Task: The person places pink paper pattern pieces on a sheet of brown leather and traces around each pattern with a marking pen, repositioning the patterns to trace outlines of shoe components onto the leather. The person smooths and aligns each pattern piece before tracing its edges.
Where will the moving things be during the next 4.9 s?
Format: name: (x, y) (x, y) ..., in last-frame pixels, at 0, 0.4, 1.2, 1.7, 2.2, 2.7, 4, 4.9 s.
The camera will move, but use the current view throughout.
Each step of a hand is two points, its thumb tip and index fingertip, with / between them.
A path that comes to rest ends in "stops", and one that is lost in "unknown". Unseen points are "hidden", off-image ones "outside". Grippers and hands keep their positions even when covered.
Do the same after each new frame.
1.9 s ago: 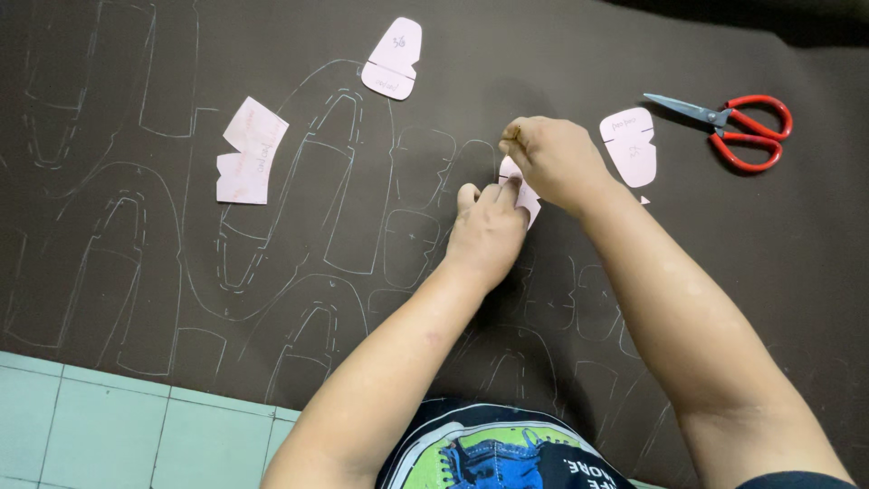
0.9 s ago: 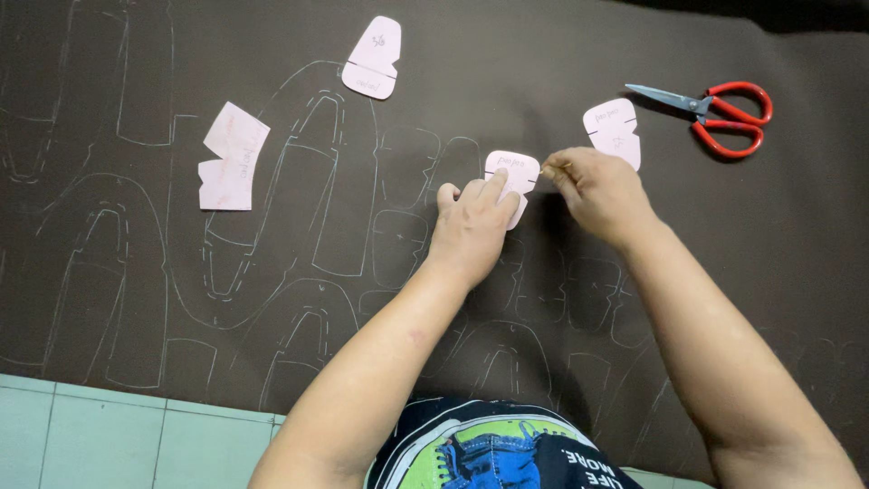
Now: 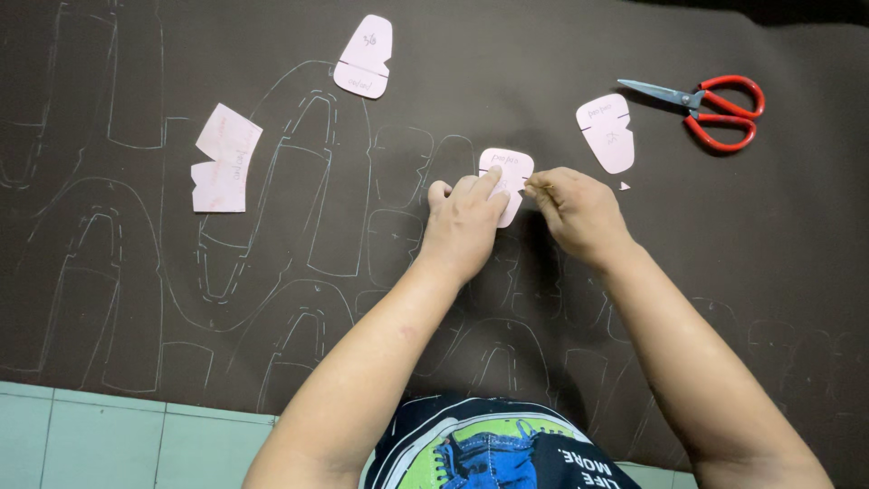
pink notched paper pattern marked 5/8: (504, 186) (502, 186) (504, 184) (502, 188) (492, 184) (479, 181) (559, 218) (489, 208)
thin yellow marking pen: (531, 186) (532, 200) (537, 175) (541, 160) hidden hidden (605, 227) (537, 250)
left hand: (492, 214)/(505, 199) (477, 210)/(500, 199) (481, 206)/(496, 201) (486, 219)/(481, 207) (474, 213)/(470, 177) (475, 278)/(461, 232) (498, 231)/(501, 192) (475, 214)/(468, 190)
right hand: (530, 189)/(530, 183) (535, 204)/(534, 196) (488, 215)/(485, 208) (533, 174)/(533, 149) (485, 220)/(521, 151) (474, 227)/(487, 138) (583, 233)/(575, 232) (524, 257)/(521, 234)

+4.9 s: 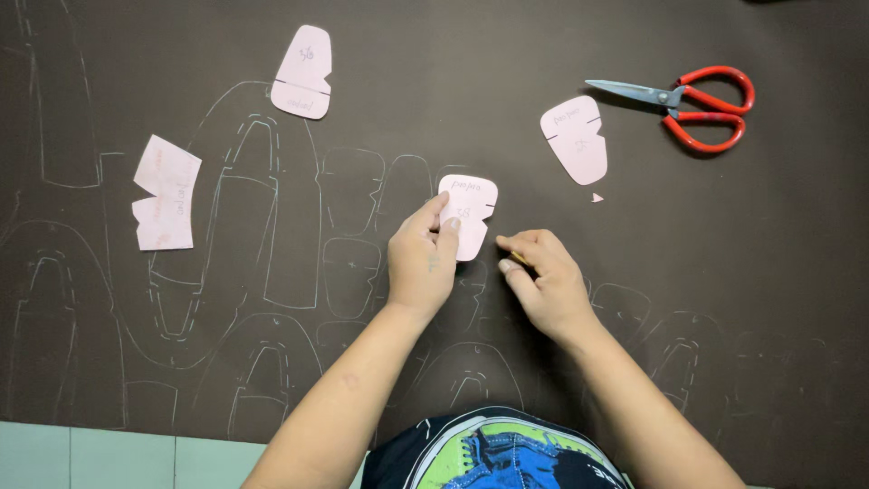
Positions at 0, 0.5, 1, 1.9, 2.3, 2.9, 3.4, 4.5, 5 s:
thin yellow marking pen: (519, 258) (499, 262) (498, 264) (519, 172) (511, 172) (519, 191) (511, 191) (533, 166) (518, 202)
left hand: (452, 224)/(444, 197) (452, 217)/(441, 191) (453, 219)/(443, 192) (458, 219)/(448, 191) (462, 217)/(452, 188) (461, 263)/(442, 206) (458, 262)/(439, 203) (458, 258)/(465, 217) (455, 261)/(463, 217)
right hand: (505, 266)/(501, 242) (488, 280)/(489, 233) (490, 285)/(488, 236) (518, 175)/(510, 167) (504, 197)/(504, 169) (498, 216)/(503, 181) (489, 219)/(504, 182) (534, 168)/(530, 160) (503, 197)/(506, 188)

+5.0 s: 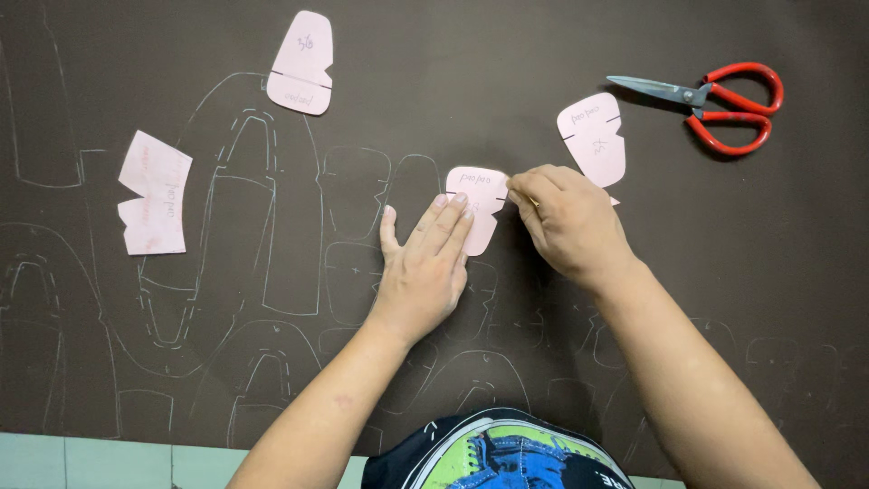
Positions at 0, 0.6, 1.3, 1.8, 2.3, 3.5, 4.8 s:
pink notched paper pattern marked 5/8: (475, 208) (479, 208) (523, 215) (521, 208) stops
thin yellow marking pen: (527, 201) (512, 173) (559, 245) (566, 244) (561, 244) (561, 251) hidden
left hand: (459, 260)/(469, 215) (460, 257)/(458, 212) (485, 258)/(480, 215) (486, 251)/(491, 213) (485, 254)/(486, 225) (483, 251)/(485, 224) (511, 281)/(513, 237)
right hand: (511, 196)/(515, 187) (493, 196)/(504, 164) (541, 264)/(555, 224) (536, 252)/(549, 219) (533, 257)/(543, 223) (531, 255)/(542, 223) (562, 216)/(555, 201)

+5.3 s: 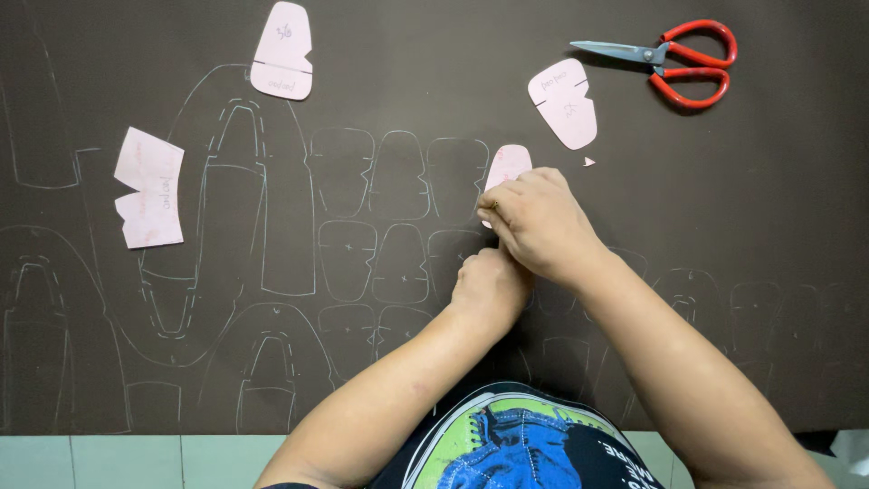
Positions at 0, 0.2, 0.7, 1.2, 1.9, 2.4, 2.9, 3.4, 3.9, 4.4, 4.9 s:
pink notched paper pattern marked 5/8: (509, 186) (509, 187) (509, 188) (512, 189) (511, 187) (511, 187) (510, 187) (510, 186) (508, 186) (512, 188) (585, 170)
thin yellow marking pen: hidden hidden hidden (520, 146) (541, 163) (552, 196) (541, 206) (551, 230) (502, 235) (564, 192) (634, 188)
left hand: (514, 268)/(507, 257) (515, 269)/(509, 238) (515, 259)/(513, 231) (515, 233)/(515, 196) (514, 232)/(516, 201) (498, 230)/(508, 208) (491, 223)/(509, 206) (491, 220)/(508, 212) (473, 212)/(499, 207) (484, 222)/(495, 197) (461, 221)/(473, 179)
right hand: (483, 215)/(486, 209) (494, 207)/(495, 201) (490, 192)/(490, 183) (509, 151)/(510, 146) (541, 168)/(543, 166) (548, 201)/(547, 193) (540, 212)/(543, 204) (544, 235)/(546, 226) (496, 238)/(496, 231) (561, 192)/(552, 197) (608, 193)/(602, 183)

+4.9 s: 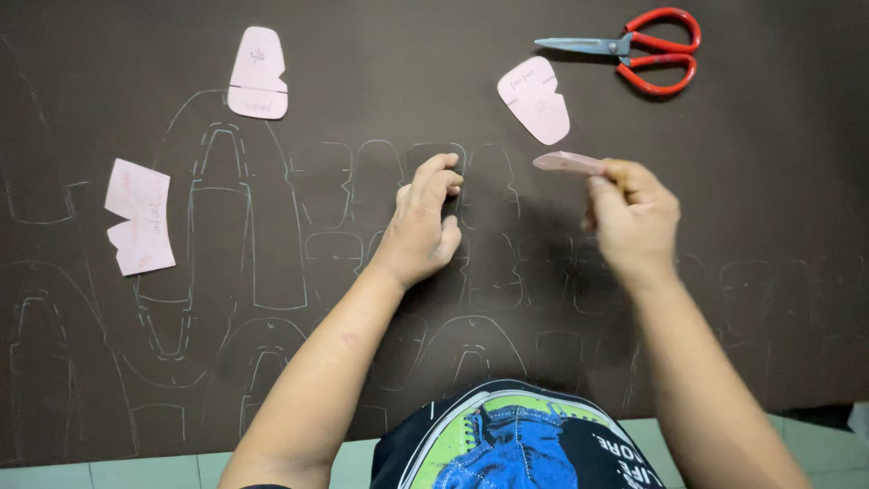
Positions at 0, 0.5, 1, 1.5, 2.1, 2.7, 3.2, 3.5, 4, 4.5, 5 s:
pink notched paper pattern marked 5/8: (569, 164) (538, 197) (594, 142) (536, 185) (533, 188) (530, 185) (529, 184) (530, 183) (532, 185) stops
thin yellow marking pen: (618, 178) (587, 180) (625, 127) (588, 174) (580, 169) (574, 170) (572, 167) (572, 168) (549, 182) (521, 199) (535, 169)
tiny pink triangular paper scrap: (565, 155) (565, 155) (568, 150) (591, 102) stops
left hand: (451, 224)/(458, 182) (500, 222)/(503, 183) (496, 212)/(493, 165) (487, 209)/(499, 175) (488, 209)/(505, 175) (501, 217)/(503, 173) (513, 220)/(502, 170) (513, 225)/(520, 201) (537, 250)/(518, 199) (538, 256)/(525, 220) (545, 243)/(536, 203)
right hand: (593, 185)/(586, 175) (557, 191)/(566, 176) (623, 137)/(626, 131) (561, 181)/(566, 174) (555, 182)/(562, 176) (550, 178)/(561, 174) (549, 178)/(558, 173) (550, 179)/(566, 175) (532, 191)/(531, 186) (521, 208)/(525, 203) (534, 167)/(533, 164)

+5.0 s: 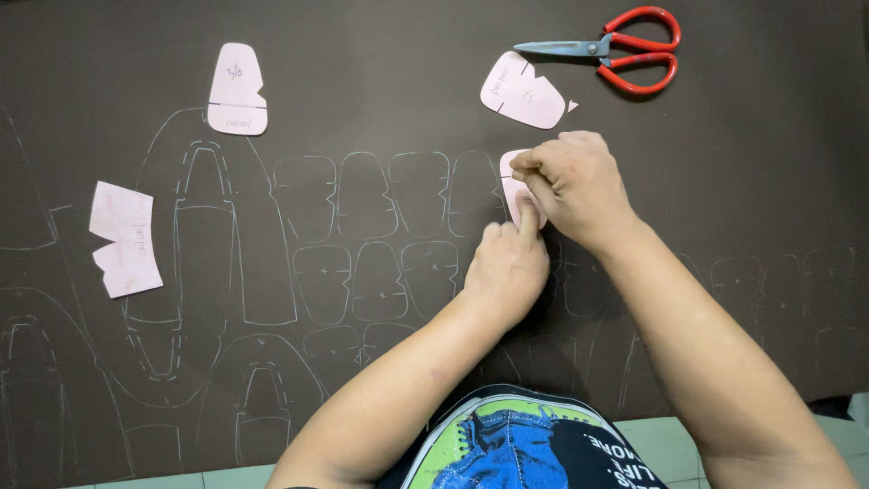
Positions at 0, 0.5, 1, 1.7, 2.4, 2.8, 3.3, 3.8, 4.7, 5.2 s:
thin yellow marking pen: (521, 173) (513, 148) (564, 149) (564, 169) (557, 188) (562, 191) (560, 221) (529, 239) hidden hidden
left hand: (537, 246)/(526, 206) (532, 240)/(524, 213) (529, 229)/(531, 199) (521, 230)/(524, 211) (512, 225)/(520, 211) (505, 222)/(519, 209) (506, 217)/(517, 209) (503, 211)/(512, 212) (515, 267)/(520, 221) (506, 295)/(518, 253)
right hand: (520, 171)/(520, 168) (511, 151)/(508, 148) (560, 152)/(564, 149) (559, 172)/(562, 165) (553, 187)/(556, 185) (559, 190)/(560, 185) (560, 223)/(557, 218) (529, 241)/(526, 233) (523, 192)/(544, 150) (537, 214)/(562, 174)

